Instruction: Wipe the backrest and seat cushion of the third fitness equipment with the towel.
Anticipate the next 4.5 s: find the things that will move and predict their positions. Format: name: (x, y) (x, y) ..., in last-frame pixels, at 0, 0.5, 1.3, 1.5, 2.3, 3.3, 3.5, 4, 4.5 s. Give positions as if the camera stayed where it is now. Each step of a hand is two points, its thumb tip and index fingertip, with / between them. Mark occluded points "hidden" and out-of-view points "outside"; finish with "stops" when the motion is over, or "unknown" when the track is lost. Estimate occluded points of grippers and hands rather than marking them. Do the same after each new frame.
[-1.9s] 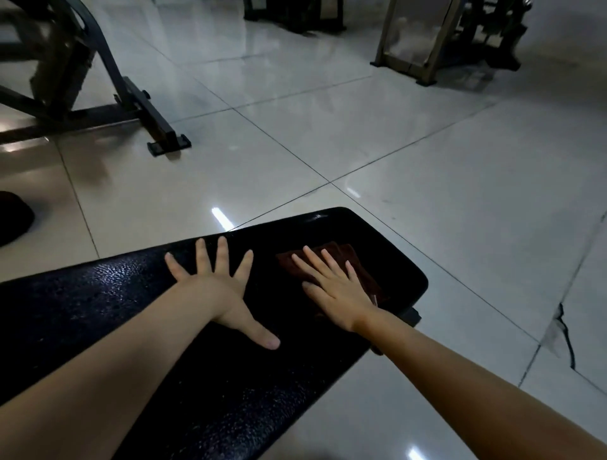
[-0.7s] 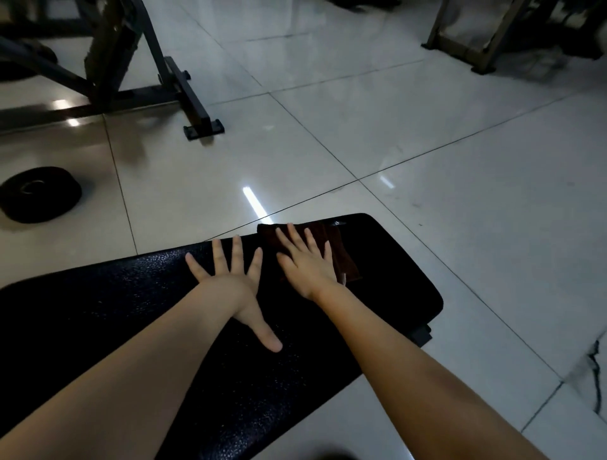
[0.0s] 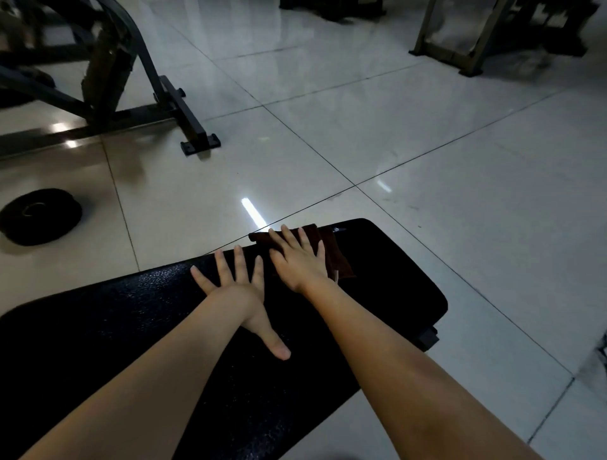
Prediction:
dark reddish-brown towel: (308, 248) (319, 271) (337, 275) (331, 249) (356, 253) (357, 233) (353, 231) (379, 272) (365, 232)
left hand: (282, 362)/(256, 258) (282, 363)/(255, 261) (288, 354)/(260, 253) (287, 352)/(261, 252) (303, 335)/(278, 243) (312, 332)/(287, 242) stops
right hand: (272, 250)/(270, 228) (280, 281)/(275, 253) (298, 284)/(293, 256) (301, 253)/(298, 231) (324, 255)/(322, 233) (336, 237)/(335, 219) (333, 233)/(332, 216) (358, 274)/(352, 250) (346, 237)/(347, 220)

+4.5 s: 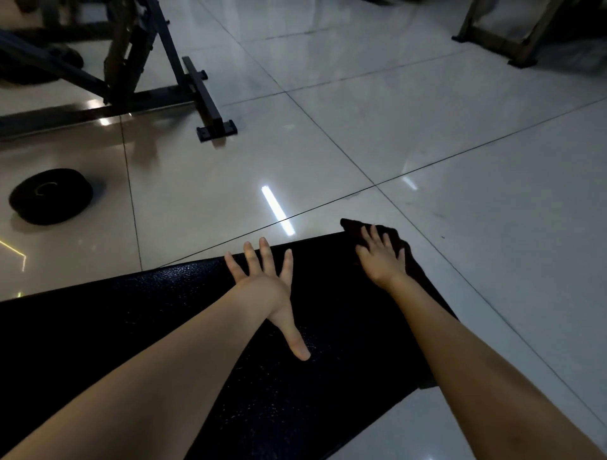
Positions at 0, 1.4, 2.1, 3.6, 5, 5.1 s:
dark reddish-brown towel: (381, 243) (420, 308) (438, 334) (449, 334) (305, 444) (302, 450)
left hand: (301, 360)/(287, 249) (308, 356)/(289, 247) (308, 356)/(288, 247) (329, 402)/(324, 290) outside/(201, 408) outside/(177, 427)
right hand: (358, 246)/(362, 227) (385, 299)/(383, 272) (417, 351)/(406, 311) (410, 326)/(421, 303) (253, 451)/(266, 394) outside/(244, 423)

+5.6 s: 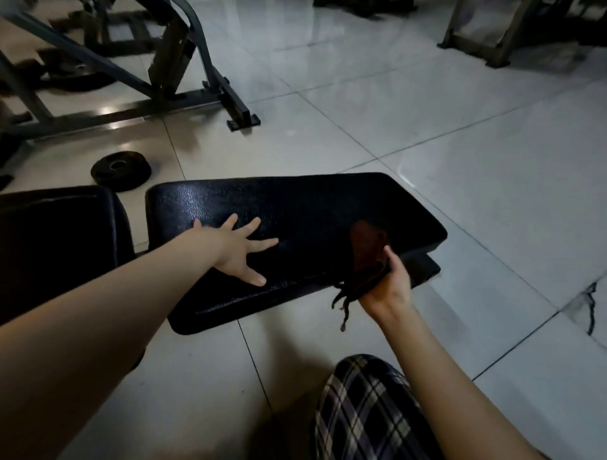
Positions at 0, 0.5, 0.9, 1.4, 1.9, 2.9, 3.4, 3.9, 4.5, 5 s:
dark reddish-brown towel: (366, 258) (413, 284) (350, 269) (343, 274) (333, 282) (364, 270) (309, 300) (350, 278) (355, 273) (344, 301)
left hand: (265, 284)/(276, 240) (267, 284)/(277, 243) (269, 276)/(278, 251) (296, 272)/(313, 254) (295, 270)/(315, 252) (299, 280)/(310, 251) (297, 274)/(312, 249) stops
right hand: (382, 248)/(360, 240) (434, 269)/(411, 260) (356, 254)/(382, 264) (351, 260)/(371, 260) (317, 271)/(350, 274) (371, 256)/(393, 255) (290, 294)/(315, 281) (365, 262)/(376, 262) (368, 271)/(385, 274) (369, 277)/(359, 274)

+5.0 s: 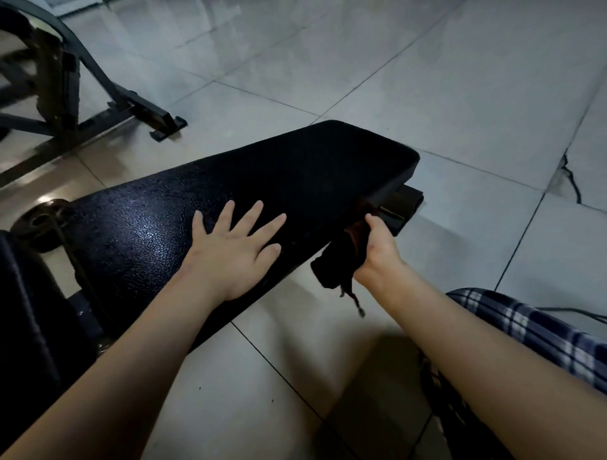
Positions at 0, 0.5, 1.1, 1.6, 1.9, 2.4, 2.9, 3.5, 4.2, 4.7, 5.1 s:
dark reddish-brown towel: (341, 254) (371, 244) (312, 238) (328, 226) (343, 219) (350, 251) (369, 193) (373, 197) (375, 202) (385, 185) (375, 197)
left hand: (277, 240)/(284, 208) (278, 238)/(284, 207) (276, 238)/(283, 206) (278, 242)/(281, 208) (278, 242)/(284, 209) (309, 248)/(321, 191) (298, 237)/(337, 184) (312, 264)/(335, 190) (310, 261)/(340, 186) (313, 255)/(346, 183) (312, 257)/(345, 185)
right hand: (358, 216)/(345, 219) (375, 243)/(381, 224) (292, 254)/(320, 217) (321, 210)/(339, 224) (330, 202)/(340, 219) (358, 223)/(354, 221) (345, 185)/(370, 176) (359, 176)/(375, 176) (359, 200)/(380, 186) (383, 177)/(397, 169) (367, 199)/(384, 187)

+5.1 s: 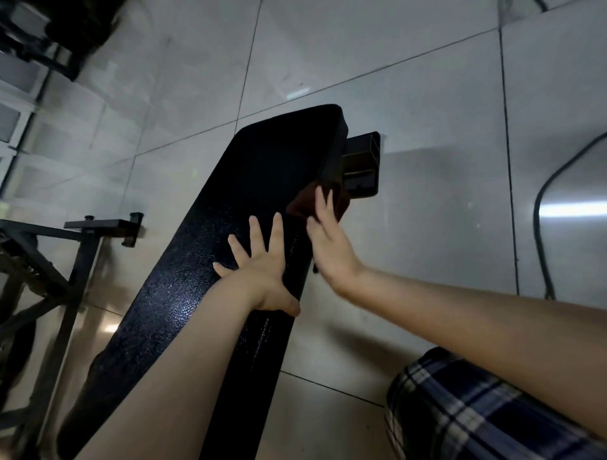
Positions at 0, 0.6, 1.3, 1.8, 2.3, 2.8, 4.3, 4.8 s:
dark reddish-brown towel: (318, 203) (332, 125) (309, 180) (315, 187) (317, 167) (293, 278) (253, 411) (265, 367)
left hand: (297, 313)/(280, 214) (297, 306)/(280, 211) (298, 307)/(280, 213) (298, 306)/(279, 212) (311, 311)/(279, 212) outside/(240, 311) outside/(183, 404) outside/(181, 406)
right hand: (310, 213)/(319, 184) (327, 129)/(336, 112) (310, 183)/(320, 159) (307, 189)/(319, 172) (316, 170)/(328, 152) (276, 284)/(297, 246) (223, 432)/(256, 371) (239, 376)/(270, 327)

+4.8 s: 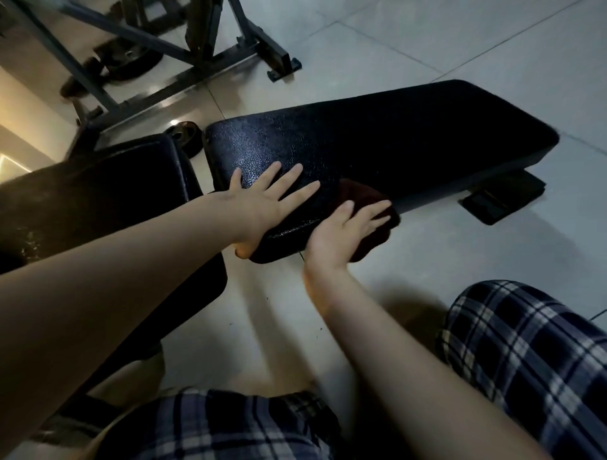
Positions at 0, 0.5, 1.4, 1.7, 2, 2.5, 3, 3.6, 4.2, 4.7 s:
dark reddish-brown towel: (364, 216) (323, 236) (342, 226) (317, 224) (301, 208) (254, 177) (213, 211) (39, 148) (109, 190) (93, 180)
left hand: (235, 249)/(310, 180) (250, 263)/(316, 181) (246, 266)/(316, 181) (251, 258)/(287, 178) (212, 272)/(182, 177) (205, 280)/(168, 185) (209, 265)/(183, 181) outside/(18, 126) (66, 203)/(45, 192) (78, 305)/(39, 226)
right hand: (353, 202)/(388, 202) (280, 232)/(320, 211) (292, 250)/(313, 212) (281, 262)/(272, 238) (281, 247)/(246, 239) (223, 232)/(212, 216) (210, 213)/(190, 215) (38, 127)/(39, 116) (87, 151)/(88, 134) (68, 223)/(63, 185)

